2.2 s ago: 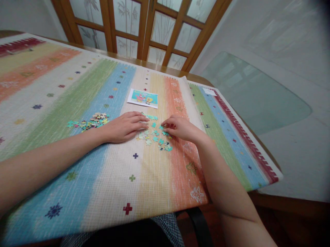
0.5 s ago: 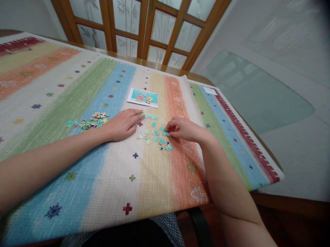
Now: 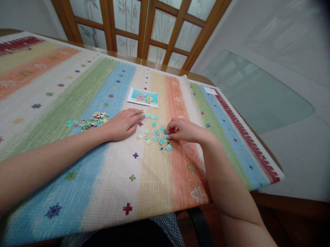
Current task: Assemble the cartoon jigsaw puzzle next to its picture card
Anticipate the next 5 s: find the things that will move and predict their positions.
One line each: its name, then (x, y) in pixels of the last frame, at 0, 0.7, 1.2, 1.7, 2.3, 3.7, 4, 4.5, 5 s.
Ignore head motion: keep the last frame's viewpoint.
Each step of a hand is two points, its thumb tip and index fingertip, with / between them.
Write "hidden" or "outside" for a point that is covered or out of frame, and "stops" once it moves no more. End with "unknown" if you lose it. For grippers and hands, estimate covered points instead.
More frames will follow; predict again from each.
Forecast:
turquoise puzzle piece: (155, 139) (155, 139) (155, 139) (156, 140) (161, 116) (163, 128) stops
right hand: (169, 137)/(169, 137) (166, 138)/(163, 136) (160, 139)/(155, 140) (159, 141)/(158, 139) (161, 115)/(163, 115) (164, 131)/(161, 128) (165, 130)/(162, 129) (165, 130)/(163, 129) (162, 130)/(165, 130)

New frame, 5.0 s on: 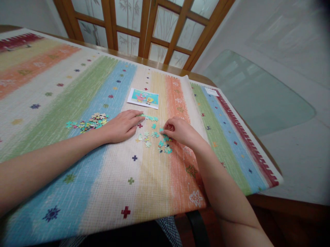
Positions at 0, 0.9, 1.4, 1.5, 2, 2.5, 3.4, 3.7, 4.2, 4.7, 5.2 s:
turquoise puzzle edge piece: (156, 134) (156, 134) (156, 134) (156, 134) (156, 134) (156, 134) (155, 137) (155, 137) (154, 137) (154, 136) (159, 124)
right hand: (162, 132)/(165, 132) (166, 131)/(163, 131) (171, 132)/(170, 134) (173, 134)/(172, 137) (170, 151)/(174, 150) (163, 137)/(161, 136) (163, 136)/(157, 139) (161, 138)/(161, 136) (155, 140)/(158, 138) (156, 140)/(155, 136) (157, 125)/(159, 125)

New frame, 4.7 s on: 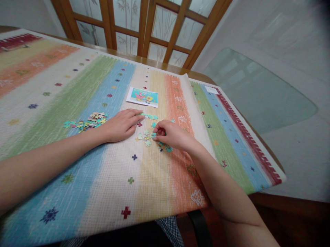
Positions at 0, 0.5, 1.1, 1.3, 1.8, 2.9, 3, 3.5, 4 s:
turquoise puzzle edge piece: (154, 134) (159, 122) (159, 119) stops
right hand: (156, 139)/(155, 135) (157, 124)/(158, 124) (160, 117)/(158, 117) (161, 117)/(159, 117) (161, 120)/(158, 119) (162, 120)/(159, 118) (162, 120)/(158, 119) (160, 121)/(159, 120) (161, 121)/(159, 117)

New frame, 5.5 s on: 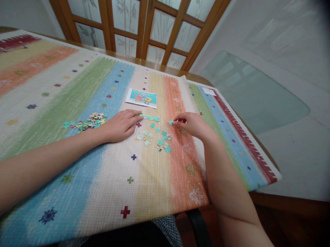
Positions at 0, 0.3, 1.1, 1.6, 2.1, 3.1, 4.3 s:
turquoise puzzle piece with pale markings: (171, 123) (171, 123) (163, 118) (161, 118) (161, 118) hidden hidden
right hand: (178, 123)/(174, 123) (174, 125)/(170, 123) (163, 117)/(163, 117) (162, 118)/(160, 117) (163, 117)/(162, 118) (160, 120)/(158, 120) (158, 121)/(155, 118)

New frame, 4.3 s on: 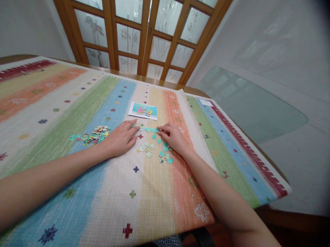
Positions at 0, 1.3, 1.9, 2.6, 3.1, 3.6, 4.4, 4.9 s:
right hand: (159, 132)/(155, 129) (158, 136)/(154, 134) (152, 144)/(151, 133) (148, 142)/(149, 129) (171, 137)/(166, 127) (174, 134)/(172, 132) (167, 129)/(171, 122) (167, 129)/(171, 122)

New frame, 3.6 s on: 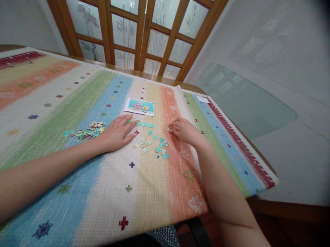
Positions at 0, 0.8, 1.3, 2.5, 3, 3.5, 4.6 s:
plain turquoise puzzle piece: (150, 132) (150, 132) (150, 132) (150, 132) (150, 132) (150, 132) (157, 129)
right hand: (171, 130)/(169, 128) (163, 126)/(168, 119) (163, 125)/(168, 118) (170, 120)/(167, 115) (160, 127)/(158, 127) (150, 134)/(151, 132) (156, 131)/(155, 129)

